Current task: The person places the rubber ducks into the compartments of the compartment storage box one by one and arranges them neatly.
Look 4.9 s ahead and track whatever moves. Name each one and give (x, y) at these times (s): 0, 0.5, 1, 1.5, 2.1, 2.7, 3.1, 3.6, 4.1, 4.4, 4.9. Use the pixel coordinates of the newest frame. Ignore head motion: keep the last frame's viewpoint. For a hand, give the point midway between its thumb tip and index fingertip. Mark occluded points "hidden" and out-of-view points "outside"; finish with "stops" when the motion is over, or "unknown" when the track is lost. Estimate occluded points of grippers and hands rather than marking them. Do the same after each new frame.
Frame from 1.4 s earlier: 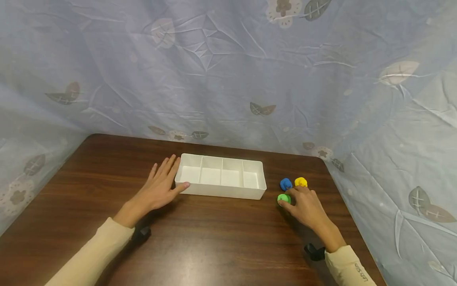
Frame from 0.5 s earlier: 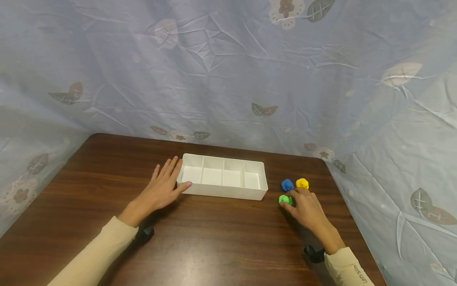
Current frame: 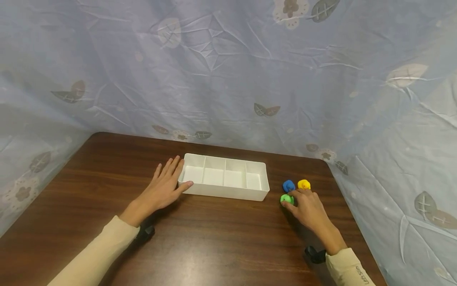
green rubber duck: (287, 199) (290, 189) (284, 177) (269, 170) (246, 166) (231, 164) (220, 164) (209, 163) (198, 162) (194, 165) (192, 166)
right hand: (284, 198) (288, 189) (282, 178) (266, 171) (243, 167) (228, 165) (217, 165) (205, 164) (195, 162) (191, 165) (189, 167)

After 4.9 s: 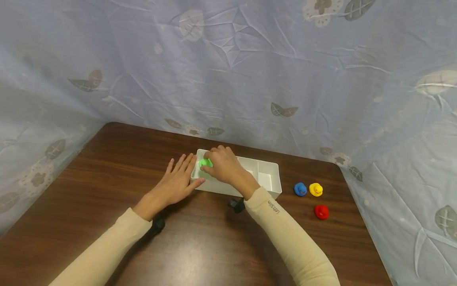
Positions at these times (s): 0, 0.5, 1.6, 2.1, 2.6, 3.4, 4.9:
green rubber duck: (206, 164) (205, 165) (197, 172) (198, 172) (199, 172) stops
right hand: (202, 164) (202, 165) (197, 173) (198, 174) (199, 171) (214, 160) (265, 170)

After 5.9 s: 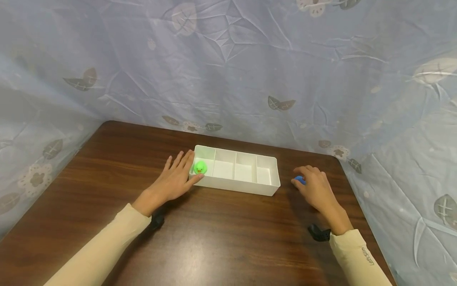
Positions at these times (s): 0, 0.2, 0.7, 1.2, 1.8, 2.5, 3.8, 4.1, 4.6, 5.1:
red rubber duck: (320, 205) (320, 205) (320, 205) (320, 205) (321, 204) (321, 204) (315, 186) (306, 178) (290, 166) (280, 161)
right hand: (292, 176) (297, 180) (308, 190) (315, 198) (318, 202) (317, 202) (312, 185) (303, 177) (287, 166) (278, 161)

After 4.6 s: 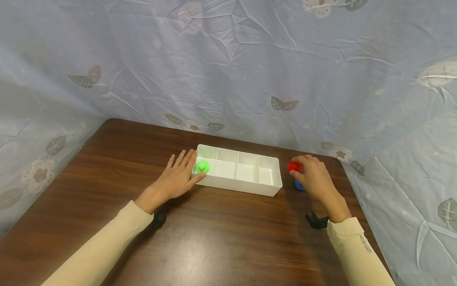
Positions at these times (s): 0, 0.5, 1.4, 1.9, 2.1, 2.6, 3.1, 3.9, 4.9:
red rubber duck: (293, 167) (283, 162) (252, 155) (238, 155) (233, 157) (222, 162) (223, 163) (221, 172) (222, 170)
right hand: (289, 167) (280, 161) (248, 157) (234, 157) (229, 158) (220, 163) (219, 164) (221, 162) (222, 168)

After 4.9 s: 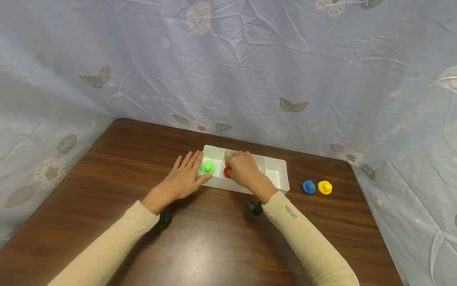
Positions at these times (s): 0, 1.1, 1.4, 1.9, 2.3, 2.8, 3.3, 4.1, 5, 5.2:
right hand: (229, 170) (247, 160) (254, 161) (270, 164) (286, 168) (303, 176) (309, 185) stops

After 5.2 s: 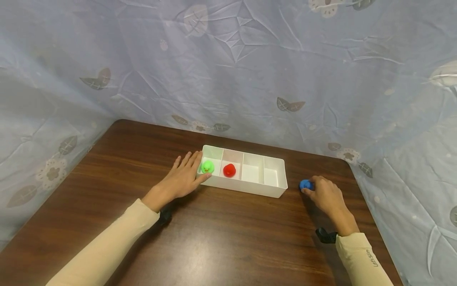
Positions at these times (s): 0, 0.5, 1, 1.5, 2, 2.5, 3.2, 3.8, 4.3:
blue rubber duck: (306, 185) (305, 183) (303, 176) (294, 167) (282, 162) (270, 160) (251, 166) (248, 168) (247, 175)
right hand: (304, 185) (302, 181) (299, 174) (291, 165) (279, 162) (267, 161) (248, 166) stops

